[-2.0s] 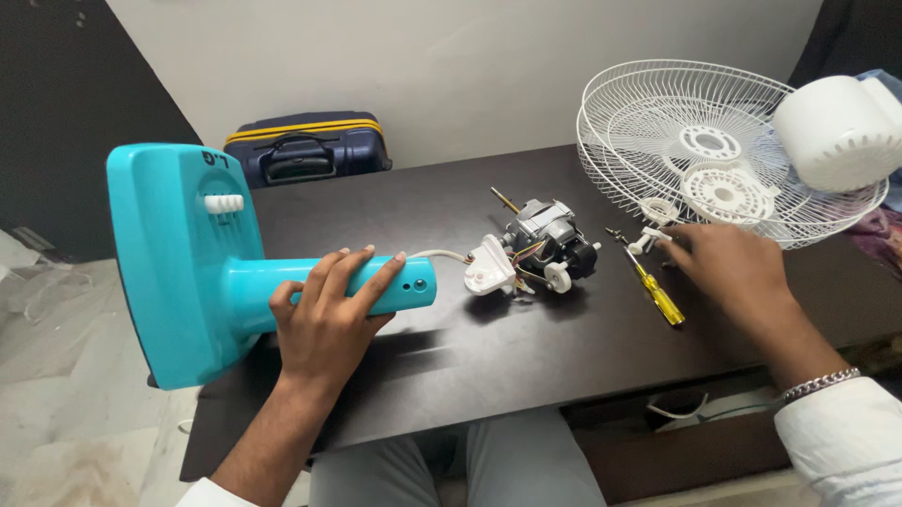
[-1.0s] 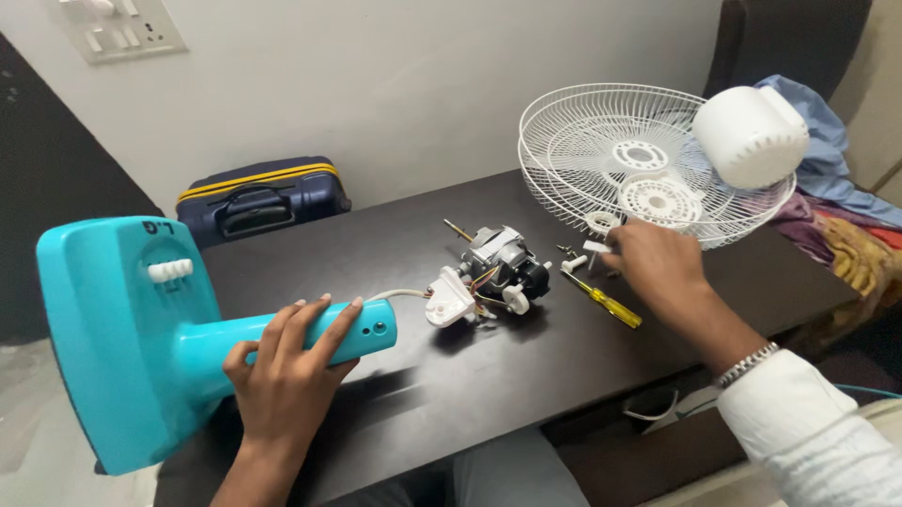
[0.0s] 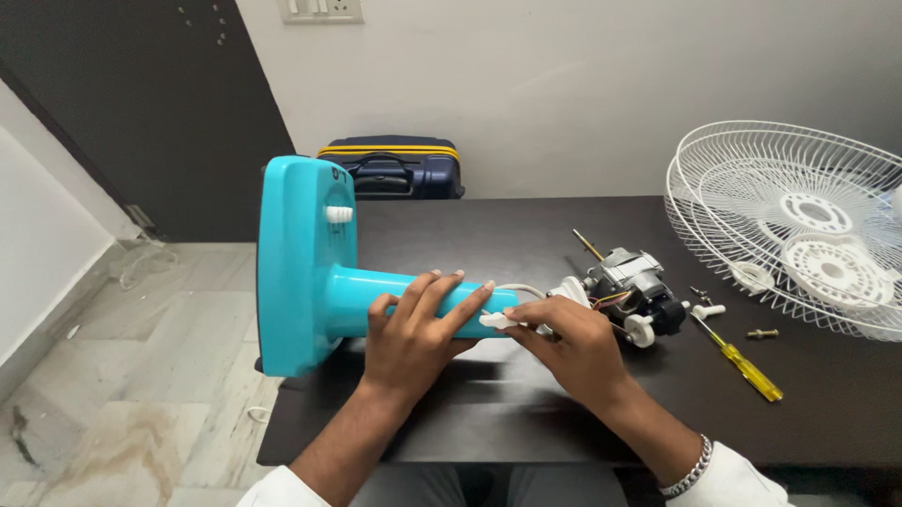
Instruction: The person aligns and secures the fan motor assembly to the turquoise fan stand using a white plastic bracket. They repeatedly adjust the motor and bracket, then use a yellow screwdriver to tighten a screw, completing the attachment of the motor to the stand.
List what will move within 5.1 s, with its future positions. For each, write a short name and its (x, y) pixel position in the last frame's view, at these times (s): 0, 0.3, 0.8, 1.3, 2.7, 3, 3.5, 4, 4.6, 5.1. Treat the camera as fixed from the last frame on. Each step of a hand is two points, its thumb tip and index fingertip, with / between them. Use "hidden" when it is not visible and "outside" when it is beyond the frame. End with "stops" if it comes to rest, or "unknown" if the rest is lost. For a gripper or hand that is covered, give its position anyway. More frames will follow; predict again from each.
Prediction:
left hand: (483, 327)/(487, 284) (475, 329)/(487, 284) (479, 330)/(486, 285) (478, 328)/(486, 285) (483, 319)/(457, 273) (482, 319)/(458, 274) (478, 322)/(467, 283) (475, 328)/(467, 288) (462, 331)/(459, 288) (463, 323)/(458, 288)
right hand: (507, 329)/(513, 312) (507, 339)/(514, 325) (498, 336)/(511, 317) (498, 349)/(491, 317) (507, 367)/(524, 325) (485, 391)/(501, 332) (498, 351)/(512, 331) (528, 351)/(543, 335) (760, 361)/(773, 355) (752, 340)/(752, 327)

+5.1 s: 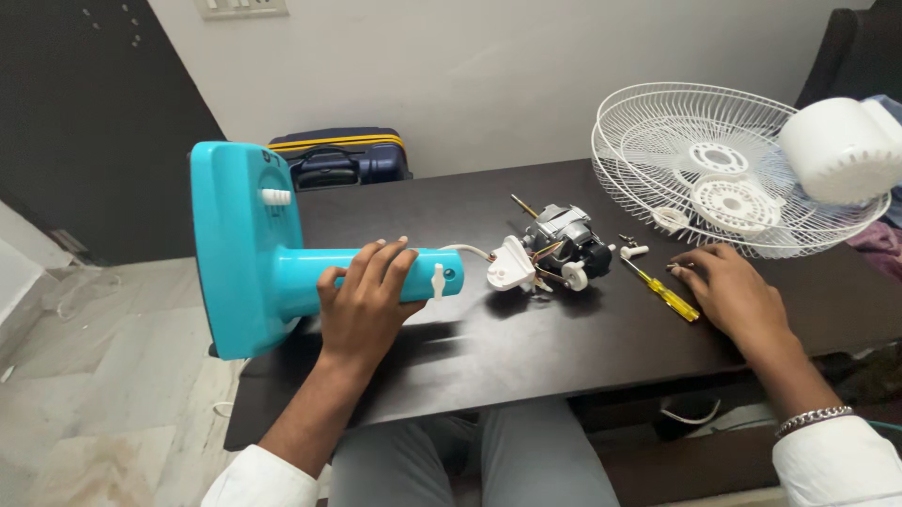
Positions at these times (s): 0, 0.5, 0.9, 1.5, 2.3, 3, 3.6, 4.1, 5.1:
brass bolt: (679, 266) (579, 278) hidden hidden hidden (479, 324) (439, 320) stops
right hand: (678, 273)/(679, 263) (587, 286)/(576, 276) (505, 307)/(508, 320) (510, 294)/(515, 311) (498, 320)/(510, 305) (489, 321)/(497, 328) (446, 335)/(463, 324) (449, 329)/(465, 325) (451, 329)/(466, 327)

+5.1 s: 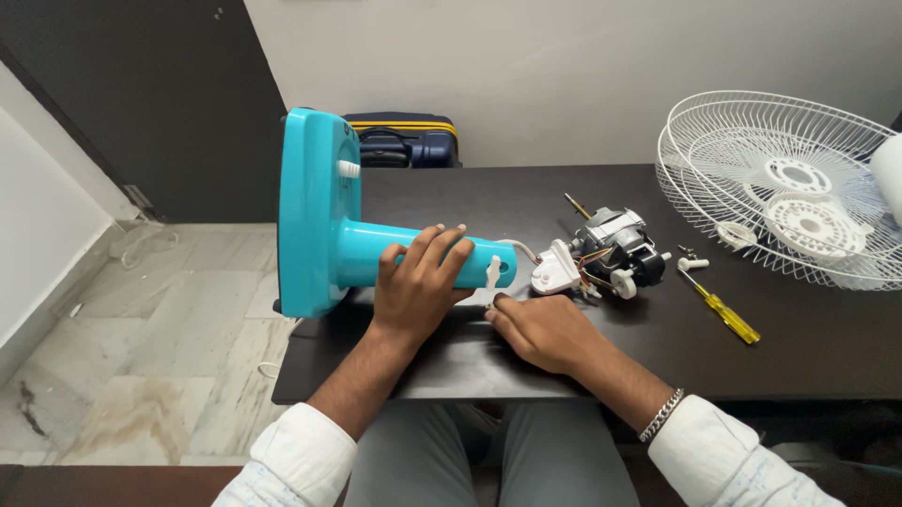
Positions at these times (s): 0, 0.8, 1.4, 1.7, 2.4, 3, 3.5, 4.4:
brass bolt: (493, 308) (495, 312) (494, 316) (495, 315) (493, 310) (503, 304) (563, 338) hidden
right hand: (494, 319)/(508, 320) (492, 319)/(508, 322) (490, 319)/(505, 319) (486, 330)/(513, 324) (489, 314)/(509, 316) (483, 335)/(514, 312) (558, 345)/(551, 333) (630, 229)/(685, 220)

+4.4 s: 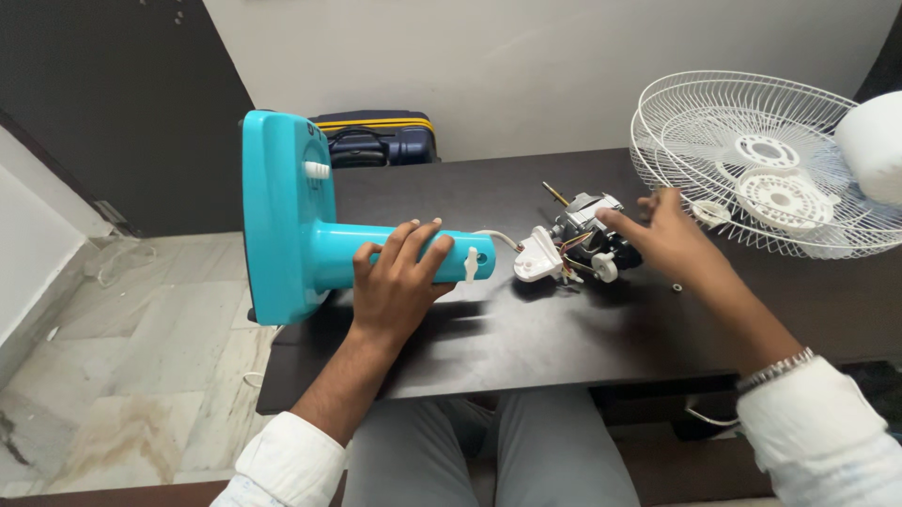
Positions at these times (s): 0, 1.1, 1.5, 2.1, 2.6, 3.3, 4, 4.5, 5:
fan motor with white bracket: (589, 234) (581, 239) (583, 239) (596, 212) (585, 220) (581, 227) (569, 229) (568, 233) (560, 237)
brass bolt: hidden (644, 196) (622, 198) (635, 207) (649, 216) (640, 222) (635, 223) (630, 227) (621, 228)
left hand: (452, 268)/(444, 242) (456, 273)/(458, 240) (454, 281)/(459, 242) (454, 275)/(458, 236) (458, 261)/(457, 225) (457, 251)/(468, 220) (455, 263)/(462, 223) (461, 270)/(472, 223) (464, 272)/(469, 226)
right hand: (602, 215)/(655, 202) (608, 207)/(626, 216) (574, 221)/(625, 213) (607, 200)/(635, 195) (594, 219)/(618, 213) (588, 224)/(608, 217) (569, 239)/(606, 226) (572, 236)/(603, 228) (566, 239)/(598, 234)

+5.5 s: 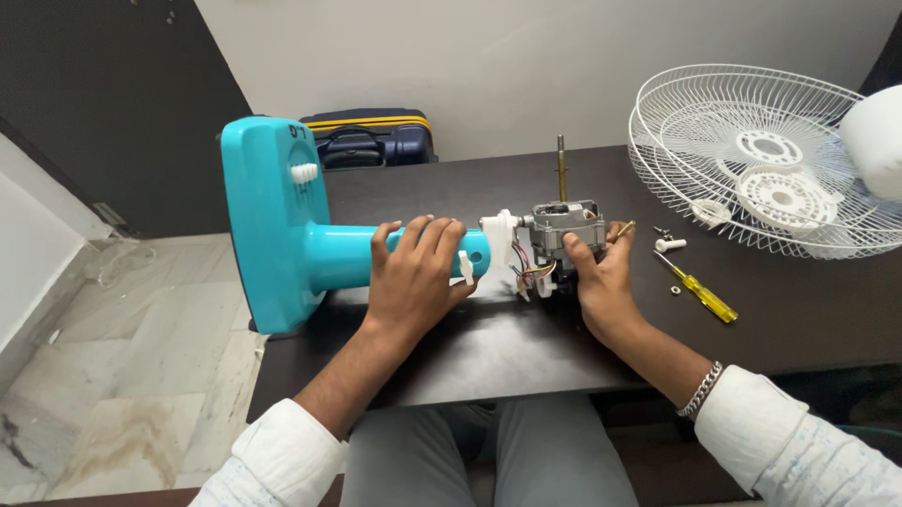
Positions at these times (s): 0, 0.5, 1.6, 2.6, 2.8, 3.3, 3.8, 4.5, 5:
brass bolt: (626, 228) (621, 229) (605, 233) (576, 248) (503, 251) (467, 253) stops
left hand: (468, 272)/(458, 229) (466, 280)/(457, 231) (459, 288)/(451, 235) (458, 267)/(445, 226) (459, 262)/(444, 227) (456, 259)/(442, 228) (459, 264)/(444, 228) (451, 263)/(444, 230) (458, 259)/(447, 231)
right hand: (572, 237)/(595, 229) (569, 238)/(589, 231) (563, 243)/(590, 244) (591, 252)/(578, 251) (513, 269)/(514, 251) (475, 272)/(483, 265) (464, 261)/(473, 255) (468, 265)/(467, 255) (474, 265)/(476, 258)

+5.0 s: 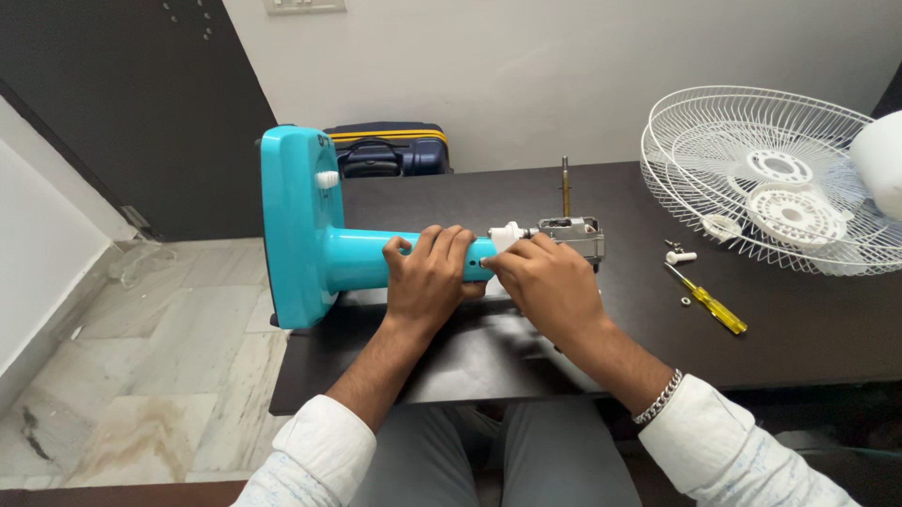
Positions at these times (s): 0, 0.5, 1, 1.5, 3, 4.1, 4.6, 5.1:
white wing screw: (474, 267) (474, 267) (576, 334) (502, 293) hidden (488, 273) (481, 270) (470, 267)
left hand: (475, 264)/(465, 237) (477, 272)/(465, 237) (476, 273)/(467, 240) (476, 277)/(467, 239) (477, 276)/(468, 240) (479, 290)/(470, 241) (478, 287)/(471, 242) (470, 288)/(469, 243)
right hand: (491, 269)/(493, 263) (590, 317)/(601, 299) (565, 346)/(566, 327) (513, 310)/(524, 302) (408, 362)/(391, 352) (489, 293)/(485, 261) (476, 283)/(477, 252) (470, 285)/(465, 252)

